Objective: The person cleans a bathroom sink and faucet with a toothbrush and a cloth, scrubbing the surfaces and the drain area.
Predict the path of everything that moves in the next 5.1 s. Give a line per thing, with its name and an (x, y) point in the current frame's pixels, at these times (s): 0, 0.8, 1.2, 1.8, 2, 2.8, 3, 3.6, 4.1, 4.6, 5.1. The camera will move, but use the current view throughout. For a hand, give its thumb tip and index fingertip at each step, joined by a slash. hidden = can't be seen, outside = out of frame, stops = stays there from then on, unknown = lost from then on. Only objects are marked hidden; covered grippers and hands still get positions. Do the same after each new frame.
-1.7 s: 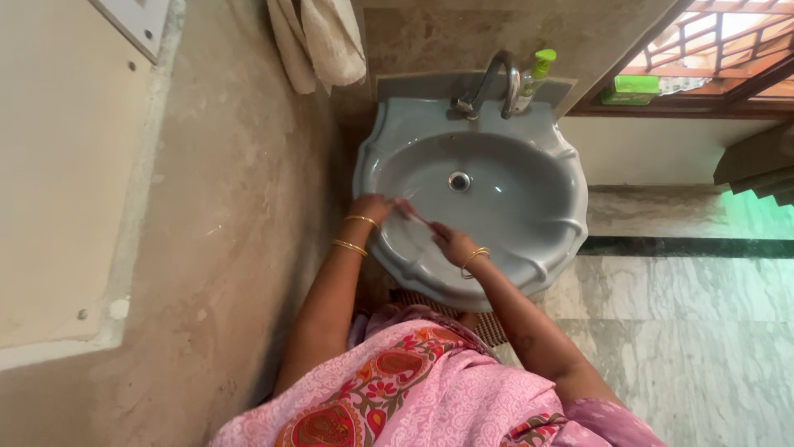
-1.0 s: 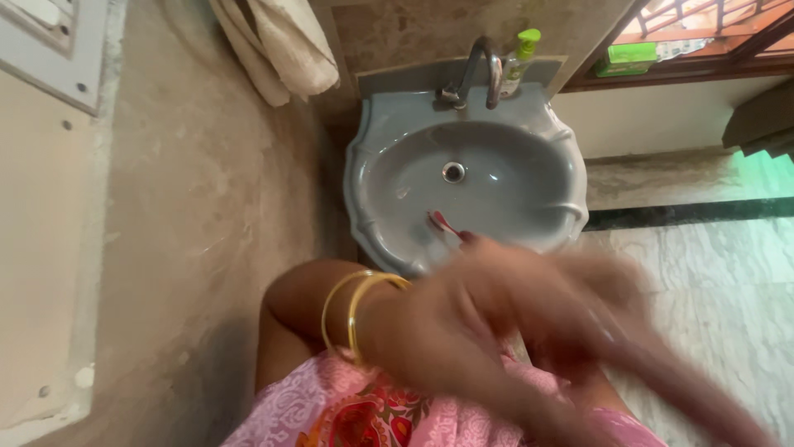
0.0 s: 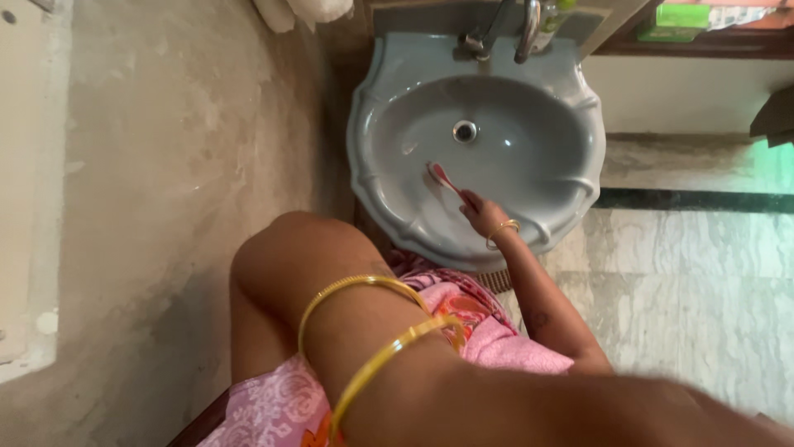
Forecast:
red and white toothbrush: (454, 189) (482, 177) (483, 162) (517, 162) (521, 189) (432, 195) (442, 213) (467, 196) (439, 174) (421, 153) (413, 189)
right hand: (463, 207)/(466, 192) (482, 191)/(481, 181) (488, 180)/(486, 166) (521, 180)/(522, 167) (522, 202)/(522, 179) (445, 222)/(443, 204) (453, 226)/(450, 209) (464, 218)/(462, 198) (440, 193)/(441, 178) (428, 182)/(430, 165) (433, 204)/(431, 190)

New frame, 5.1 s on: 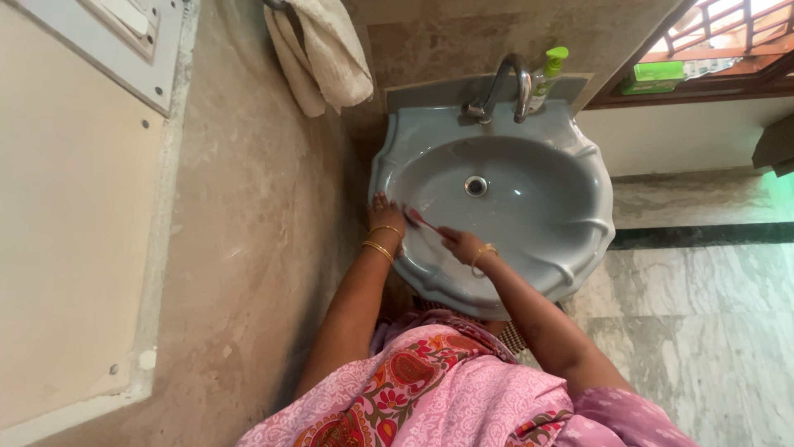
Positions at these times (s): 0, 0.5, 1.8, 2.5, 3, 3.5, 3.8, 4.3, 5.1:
red and white toothbrush: (431, 227) (451, 254) (512, 258) (496, 280) (541, 270) (545, 264) (539, 251) (556, 231) (581, 206)
left hand: (395, 246)/(390, 198) (405, 248)/(398, 198) (463, 277)/(448, 240) (462, 295)/(449, 244) (462, 294)/(447, 246) (472, 287)/(448, 239) (476, 279)/(448, 238) (476, 273)/(449, 236) (409, 264)/(395, 212)
right hand: (451, 240)/(447, 227) (478, 262)/(474, 254) (518, 267)/(518, 259) (520, 294)/(514, 283) (549, 284)/(544, 275) (562, 273)/(550, 266) (552, 265)/(542, 252) (563, 242)/(556, 232) (577, 221)/(578, 218)

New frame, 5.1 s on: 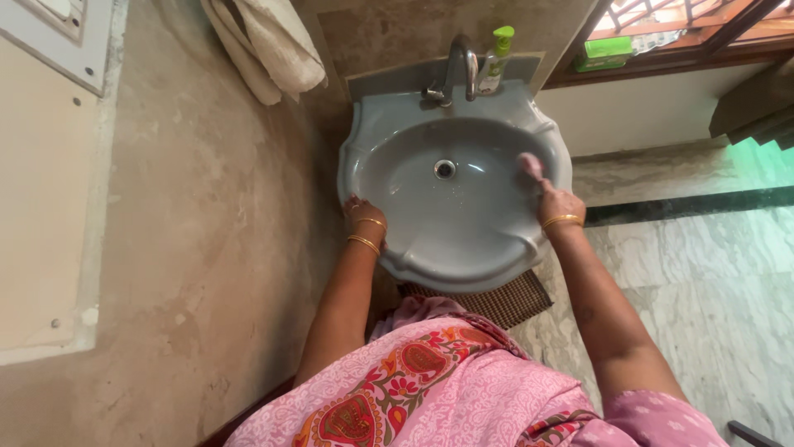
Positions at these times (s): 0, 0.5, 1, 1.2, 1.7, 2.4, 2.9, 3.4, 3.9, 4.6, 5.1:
red and white toothbrush: (540, 179) (525, 161) (509, 145) (529, 136) (497, 139) (523, 178) (499, 192) (416, 218) (422, 217) (497, 213) (502, 214)
left hand: (380, 250)/(363, 200) (382, 252)/(365, 203) (386, 252)/(361, 199) (386, 251)/(361, 197) (385, 249)/(365, 199) (388, 248)/(367, 197) (388, 246)/(367, 197) (386, 248)/(364, 199) (387, 250)/(364, 200) (389, 246)/(367, 197) (390, 244)/(369, 222)
right hand: (537, 194)/(538, 190) (528, 182)/(530, 180) (518, 166)/(523, 158) (528, 152)/(534, 142) (505, 157)/(505, 144) (523, 196)/(520, 187) (501, 205)/(502, 199) (432, 232)/(429, 218) (442, 231)/(441, 220) (494, 227)/(491, 217) (500, 224)/(497, 216)

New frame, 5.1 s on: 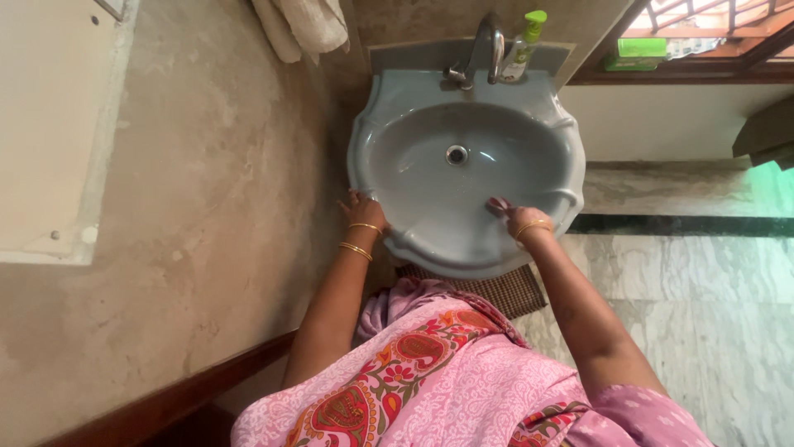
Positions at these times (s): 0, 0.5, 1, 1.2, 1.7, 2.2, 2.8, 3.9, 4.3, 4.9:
red and white toothbrush: (506, 210) (516, 204) (503, 206) (487, 214) (429, 234) (430, 247) (473, 256) (541, 177) (471, 198) (530, 121)
left hand: (390, 228)/(371, 203) (394, 225)/(374, 204) (394, 225)/(364, 197) (398, 218)/(365, 190) (351, 198)/(355, 191) (372, 224)/(378, 228) (399, 240)/(375, 204) (393, 242)/(379, 218) (393, 237)/(379, 217) (396, 232)/(383, 213)
right hand: (504, 220)/(501, 212) (519, 213)/(516, 210) (510, 218)/(509, 211) (483, 226)/(484, 211) (439, 252)/(437, 238) (443, 266)/(443, 255) (480, 265)/(475, 257) (534, 204)/(536, 182) (486, 202)/(485, 196) (541, 142)/(540, 131)

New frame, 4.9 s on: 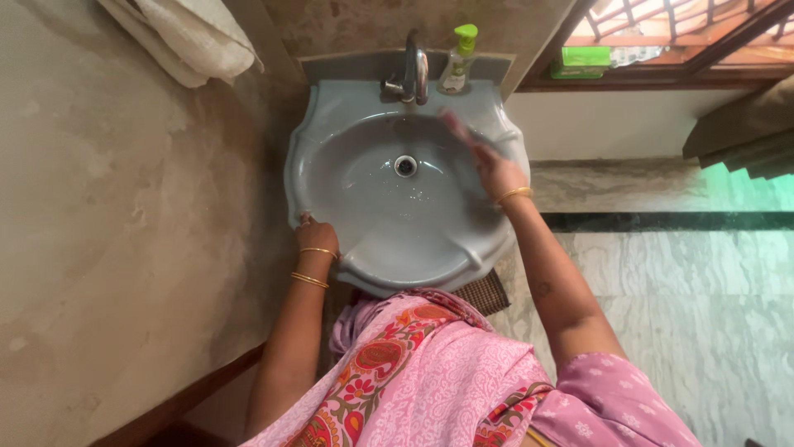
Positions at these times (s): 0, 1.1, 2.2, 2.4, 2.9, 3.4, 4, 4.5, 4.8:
red and white toothbrush: (468, 139) (488, 135) (467, 245) (405, 254) (421, 258) (396, 264) (367, 254) (419, 253) (374, 253)
left hand: (337, 256)/(324, 236) (338, 253)/(323, 233) (343, 267)/(324, 244) (341, 269)/(325, 237) (350, 279)/(323, 231) (350, 280)/(325, 229) stops
right hand: (479, 162)/(479, 148) (491, 162)/(493, 149) (472, 259)/(474, 247) (417, 259)/(419, 252) (418, 269)/(419, 253) (401, 282)/(406, 263) (378, 276)/(380, 259) (413, 268)/(411, 242) (387, 268)/(388, 252)

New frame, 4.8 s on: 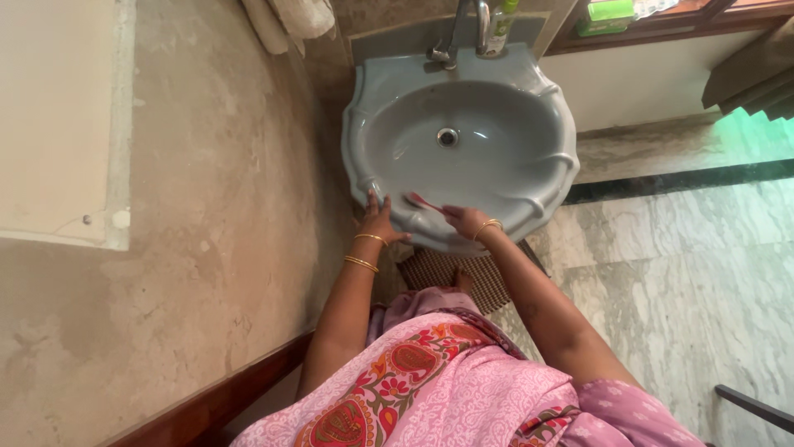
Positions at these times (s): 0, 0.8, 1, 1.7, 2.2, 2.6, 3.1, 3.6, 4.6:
red and white toothbrush: (433, 207) (490, 195) (431, 194) (432, 207) (471, 223) (464, 205) (461, 217) (468, 204) (490, 184)
left hand: (411, 240)/(385, 194) (393, 214)/(385, 206) stops
right hand: (448, 219)/(445, 207) (486, 203)/(482, 181) (451, 209)/(452, 196) (450, 214)/(449, 208) (486, 230)/(481, 221) (488, 214)/(486, 207) (489, 219)/(485, 212) (493, 215)/(488, 204) (504, 190)/(505, 184)

